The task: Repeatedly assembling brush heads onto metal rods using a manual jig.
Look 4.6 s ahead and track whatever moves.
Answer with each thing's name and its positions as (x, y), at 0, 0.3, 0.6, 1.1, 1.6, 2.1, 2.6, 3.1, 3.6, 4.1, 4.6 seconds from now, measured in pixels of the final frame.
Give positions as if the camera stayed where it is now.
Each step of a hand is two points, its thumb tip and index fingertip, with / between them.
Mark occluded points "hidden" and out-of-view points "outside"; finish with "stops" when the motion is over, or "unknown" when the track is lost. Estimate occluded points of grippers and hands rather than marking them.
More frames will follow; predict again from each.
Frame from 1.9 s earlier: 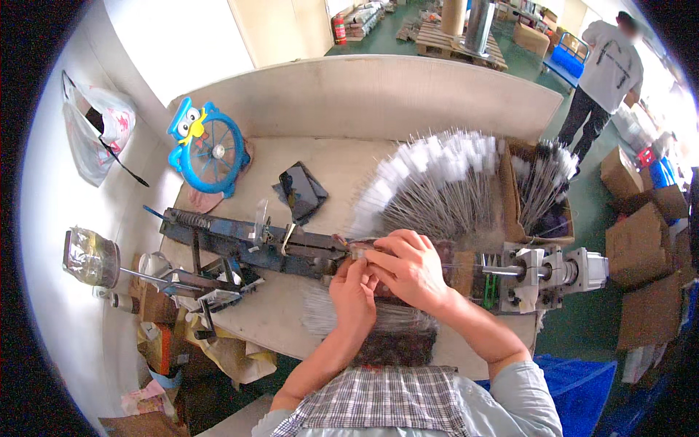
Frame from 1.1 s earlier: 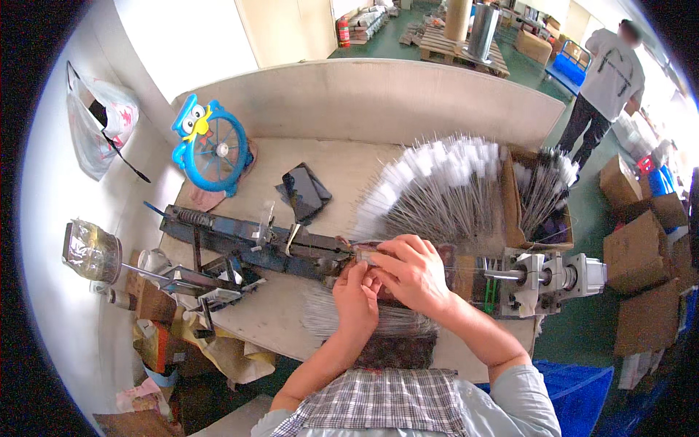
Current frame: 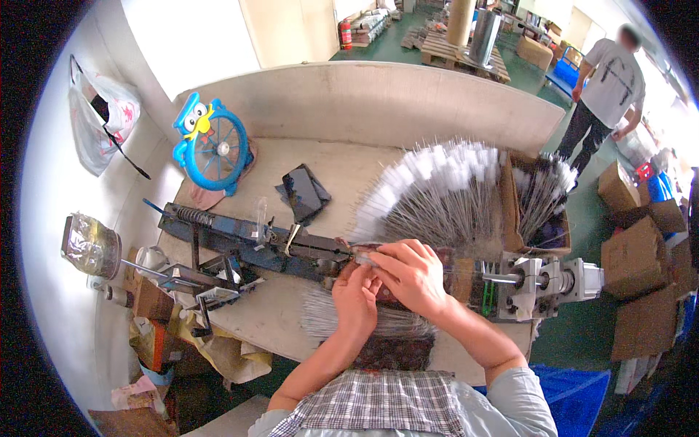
white-wrapped clamp lever: hidden hidden hidden hidden (366, 280) (366, 280) (362, 291) (352, 285) (352, 285) (352, 285) (280, 273)
white-bristled wire brush: (364, 258) (366, 259) (367, 258) (377, 264) (415, 265) (415, 265) (415, 265) (415, 265) (426, 266) hidden hidden
thin metal wire rod: hidden hidden hidden hidden hidden hidden (392, 308) (441, 300) (440, 226) (431, 268) (430, 268)
black metal feeder lever: (203, 317) (203, 317) (203, 317) (203, 317) (203, 317) (187, 308) (203, 316) stops
left hand: (364, 265)/(365, 261) (367, 265)/(366, 261) (368, 266)/(365, 265) (330, 263)/(361, 256) (340, 286)/(349, 276) (179, 315)/(190, 313) (337, 298)/(342, 287) (311, 297)/(339, 306) (425, 271)/(427, 266) (402, 272)/(402, 259) (281, 273)/(308, 288)
right hand: (379, 272)/(376, 256) (384, 274)/(381, 258) (385, 274)/(384, 259) (403, 279)/(401, 268) (412, 304)/(410, 295) (423, 315)/(423, 311) (436, 318)/(428, 311) (483, 303)/(477, 297) (480, 253)/(480, 245) (459, 277)/(460, 275) (356, 260)/(359, 259)

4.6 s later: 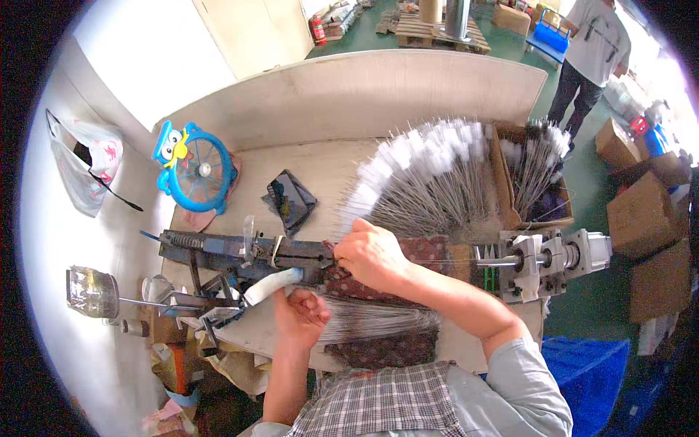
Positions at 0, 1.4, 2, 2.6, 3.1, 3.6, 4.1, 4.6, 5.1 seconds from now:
white-wrapped clamp lever: (271, 285) (340, 289) stops
small brass bristle comb: hidden (384, 291) (398, 262) (357, 253) (363, 262) hidden hidden hidden hidden
tuft of white bristles: hidden (244, 301) (375, 261) (352, 258) (345, 259) (346, 260) stops
left hand: (275, 283)/(302, 294) (243, 302)/(252, 305) (374, 268)/(384, 270) (345, 263)/(354, 266) (330, 260)/(354, 257) (347, 263)/(347, 263) (353, 264)/(354, 260) (351, 263)/(355, 259) (328, 266)/(351, 259)
right hand: (345, 261)/(347, 260) (387, 294)/(385, 286) (411, 265)/(410, 253) (365, 257)/(371, 254) (359, 268)/(360, 248) (369, 273)/(358, 257) (370, 272)/(364, 257) (370, 274)/(365, 255) (385, 271)/(385, 260)

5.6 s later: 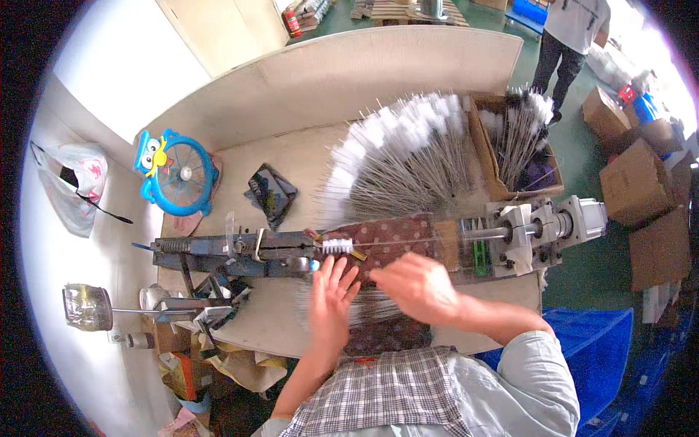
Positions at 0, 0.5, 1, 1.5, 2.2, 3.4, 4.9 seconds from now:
white-wrapped clamp lever: (315, 265) (315, 265) (315, 265) (285, 282) (282, 279) (333, 278) (320, 275)
small brass bristle comb: (357, 255) (357, 255) (357, 255) (357, 255) (357, 255) (357, 255) (377, 246)
thin metal wire rod: (399, 243) (399, 243) (399, 243) (399, 243) (366, 225) hidden hidden
thin metal wire rod: hidden (368, 293) (363, 285) (384, 291) (416, 213) (376, 253) (376, 253)
tuft of white bristles: (337, 246) (337, 246) (337, 246) (337, 246) (339, 229) hidden hidden
left hand: (314, 274)/(332, 257) (190, 339)/(201, 335) (269, 315)/(276, 307) (268, 268)/(300, 276) (414, 217)/(409, 214) (333, 267)/(340, 264) (360, 252)/(369, 251)
right hand: (388, 290)/(379, 278) (411, 293)/(409, 291) (420, 283)/(415, 279) (427, 293)/(416, 282) (449, 225)/(447, 220) (363, 263)/(353, 256) (391, 246)/(388, 233)

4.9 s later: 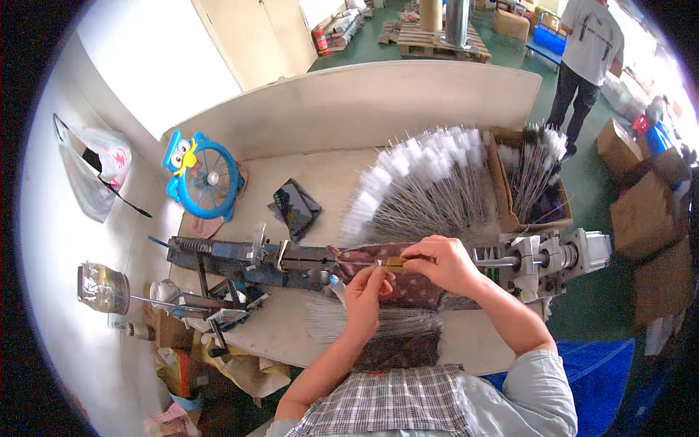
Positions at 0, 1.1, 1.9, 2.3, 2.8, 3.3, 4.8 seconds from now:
small brass bristle comb: (396, 264) (361, 266) hidden hidden hidden hidden (366, 273)
tuft of white bristles: (379, 264) (345, 263) (343, 263) (341, 265) (344, 268) (347, 263) (367, 263)
black metal feeder lever: (217, 335) (217, 335) (217, 335) (217, 335) (217, 335) (217, 335) (203, 331)
left hand: (379, 270)/(387, 269) (333, 264)/(352, 260) (353, 268)/(355, 265) (350, 267)/(353, 265) (354, 270)/(356, 269) (350, 266)/(356, 264) (197, 338)/(207, 336)
right hand: (410, 265)/(407, 253) (356, 271)/(357, 252) (372, 272)/(364, 259) (367, 273)/(359, 258) (369, 272)/(363, 256) (373, 272)/(368, 258) (431, 303)/(429, 299)

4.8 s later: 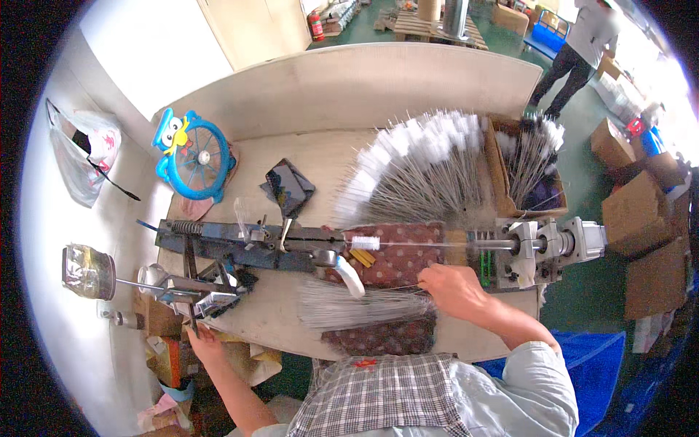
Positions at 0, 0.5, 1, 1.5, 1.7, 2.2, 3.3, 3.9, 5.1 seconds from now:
white-wrapped clamp lever: (349, 276) (351, 278) (327, 276) (327, 276) (327, 276) (327, 276) (338, 273) (343, 276) (343, 276)
small brass bristle comb: (363, 257) (363, 257) (363, 257) (363, 257) (363, 257) (363, 257) (363, 257) (364, 277) (371, 242)
thin metal wire rod: (410, 244) (410, 244) (410, 244) (429, 237) (414, 247) hidden hidden hidden hidden
thin metal wire rod: (391, 287) (389, 287) (454, 209) (437, 184) (444, 183) (449, 238) (397, 239) stops
tuft of white bristles: (366, 243) (366, 243) (366, 243) (374, 229) (376, 249) hidden hidden hidden hidden
tuft of white bristles: hidden hidden hidden hidden hidden hidden hidden (245, 288) (351, 244)
black metal feeder lever: (192, 319) (209, 322) stops
left hand: (186, 327)/(196, 324) (350, 286)/(353, 281) (347, 297)/(369, 313) (414, 243)/(413, 241) (438, 246)/(436, 242) (422, 257)/(419, 239) (358, 276)/(352, 270) (241, 290)/(252, 291) (349, 251)/(354, 252)
right hand: (427, 288)/(425, 285) (439, 294)/(432, 286) (507, 239)/(496, 230) (468, 220)/(466, 213) (471, 220)/(471, 214) (444, 251)/(442, 245) (387, 283)/(379, 278) (373, 278)/(368, 268) (386, 242)/(384, 231)

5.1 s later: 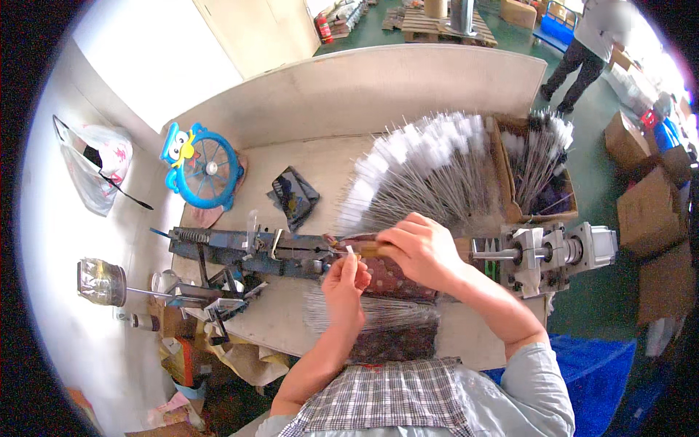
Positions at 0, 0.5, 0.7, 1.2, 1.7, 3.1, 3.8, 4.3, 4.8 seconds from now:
thin metal wire rod: hidden hidden hidden hidden hidden hidden hidden (386, 292) (400, 292)
black metal feeder lever: (220, 323) (220, 323) (220, 323) (220, 323) (220, 323) (220, 323) (220, 323) (204, 320) (218, 323)
left hand: (351, 257)/(357, 258) (343, 253)/(367, 259) (326, 257)/(350, 251) (349, 256)/(350, 252) (345, 259)/(350, 253) (337, 255)/(352, 248) (326, 285)/(337, 276) (198, 326)/(209, 325) (327, 289)/(332, 278)
right hand: (386, 250)/(384, 239) (367, 251)/(371, 246) (355, 263)/(360, 244) (363, 264)/(358, 251) (361, 265)/(355, 250) (380, 260)/(378, 244) (400, 274)/(390, 280) (417, 299)/(417, 295) (438, 297)/(443, 295)

